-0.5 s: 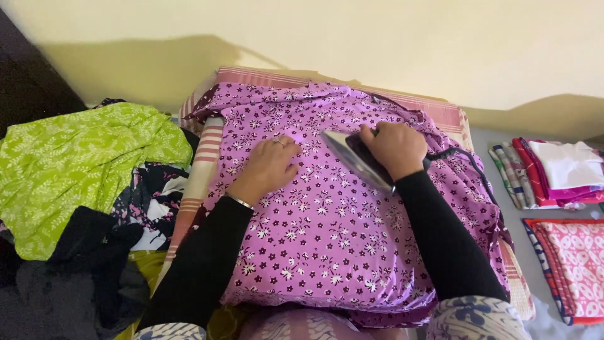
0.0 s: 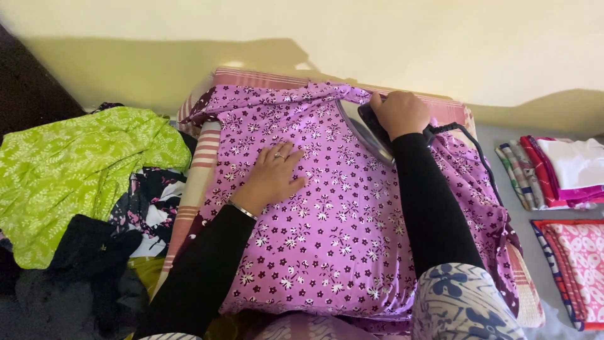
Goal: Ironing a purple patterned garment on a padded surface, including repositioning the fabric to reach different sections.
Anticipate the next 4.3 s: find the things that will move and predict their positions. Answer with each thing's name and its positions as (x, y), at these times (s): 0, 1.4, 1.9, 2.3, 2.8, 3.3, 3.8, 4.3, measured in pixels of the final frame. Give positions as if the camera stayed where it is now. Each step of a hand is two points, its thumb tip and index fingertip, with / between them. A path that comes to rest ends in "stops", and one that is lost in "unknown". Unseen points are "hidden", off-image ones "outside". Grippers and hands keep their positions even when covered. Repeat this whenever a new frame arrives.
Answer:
clothes iron with black handle: (371, 129) (363, 270) (344, 205) (338, 163) (334, 210) (337, 274) (354, 181) (510, 84)
left hand: (305, 180)/(302, 151) (283, 225)/(276, 198) (282, 231)/(273, 207) (279, 226)/(272, 205) (227, 220)/(208, 198) (223, 242)/(199, 221) (217, 241)/(196, 230) (215, 238)/(193, 225)
right hand: (372, 95)/(389, 109) (358, 241)/(380, 245) (336, 174)/(360, 176) (331, 137)/(352, 140) (323, 189)/(341, 183) (332, 273)/(354, 248) (342, 161)/(370, 160) (502, 104)/(510, 106)

